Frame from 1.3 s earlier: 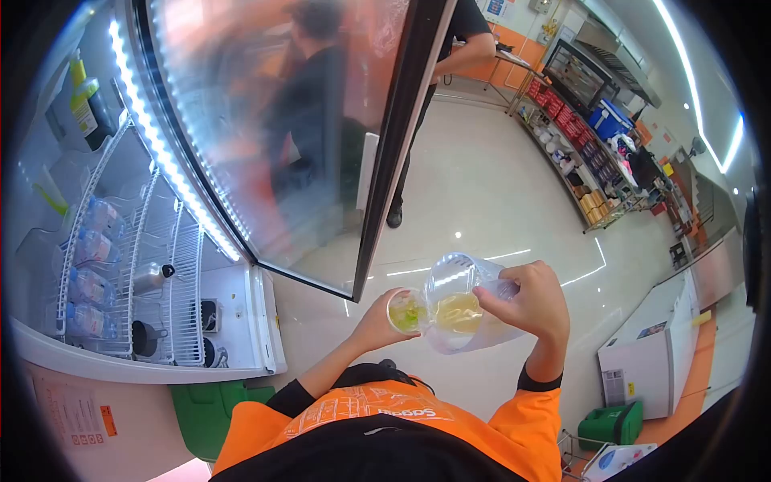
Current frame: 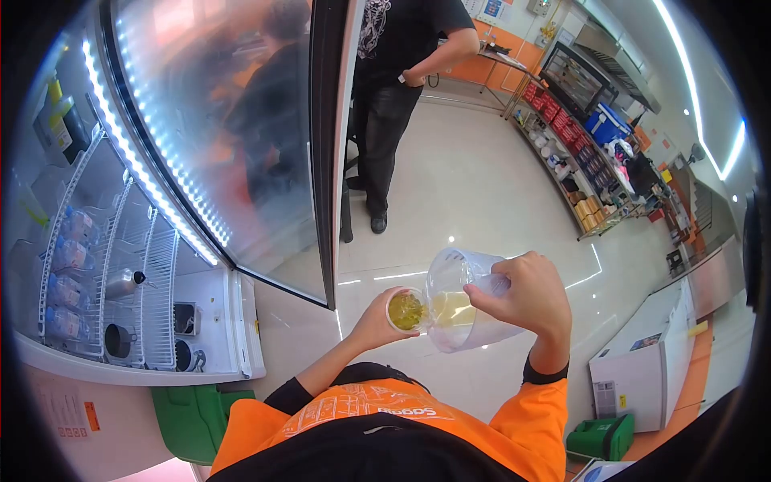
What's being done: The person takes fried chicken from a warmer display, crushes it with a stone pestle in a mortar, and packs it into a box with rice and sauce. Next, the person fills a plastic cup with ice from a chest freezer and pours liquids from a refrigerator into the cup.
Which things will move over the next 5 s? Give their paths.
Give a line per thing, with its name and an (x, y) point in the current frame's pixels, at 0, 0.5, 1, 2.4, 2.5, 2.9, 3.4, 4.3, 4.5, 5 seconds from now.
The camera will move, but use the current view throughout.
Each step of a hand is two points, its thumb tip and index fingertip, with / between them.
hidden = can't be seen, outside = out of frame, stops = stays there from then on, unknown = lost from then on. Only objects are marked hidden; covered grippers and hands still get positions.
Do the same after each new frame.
clear plastic cup: (406, 311) (408, 311) (394, 290) (297, 345) (275, 367) (271, 388) (510, 347) (637, 275) (641, 268) (641, 260)
clear plastic measuring jug: (472, 301) (472, 299) (463, 282) (459, 368) (451, 376) (467, 395) (565, 418) (659, 359) (673, 349) (675, 346)
glass refrigerator door: (247, 151) (247, 151) (247, 151) (137, 152) (105, 199) (289, 249) stops
left hand: (417, 336)/(407, 291) (420, 335)/(408, 291) (413, 314)/(397, 270) (316, 367)/(287, 324) (296, 389)/(263, 343) (289, 407)/(244, 358) (512, 371)/(510, 319) (638, 287)/(636, 268) (643, 277)/(641, 261) (643, 266)/(639, 254)
right hand: (474, 291)/(501, 286) (470, 289)/(504, 287) (499, 270)/(514, 287) (483, 393)/(472, 400) (475, 401)/(465, 410) (486, 420)/(473, 425) (570, 437)/(558, 439) (662, 361)/(659, 363) (673, 351)/(671, 354) (674, 346)/(673, 352)

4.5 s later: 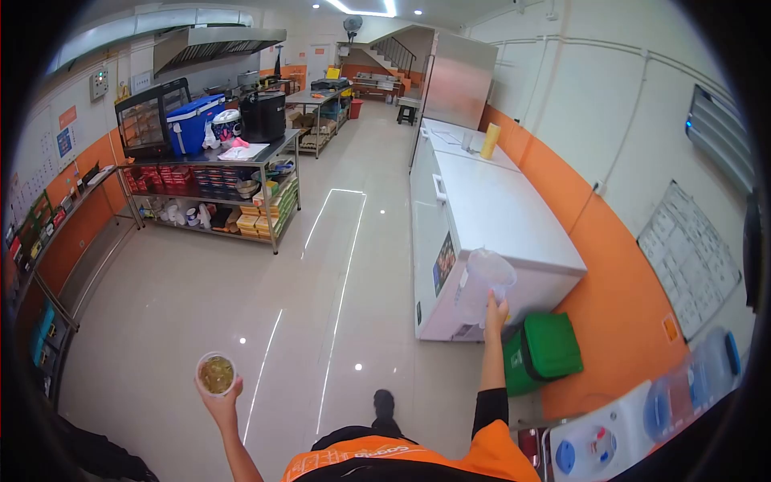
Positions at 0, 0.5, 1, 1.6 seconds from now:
clear plastic cup: (217, 375) (233, 318) (164, 270) (96, 247)
clear plastic measuring jug: (484, 284) (484, 221) hidden hidden
left hand: (239, 381)/(205, 364) (252, 314)/(222, 317) (178, 263)/(156, 270) (105, 240)/(91, 250)
right hand: (489, 290)/(491, 292) (483, 225)/(491, 227) (293, 243)/(299, 233) (223, 232)/(227, 227)

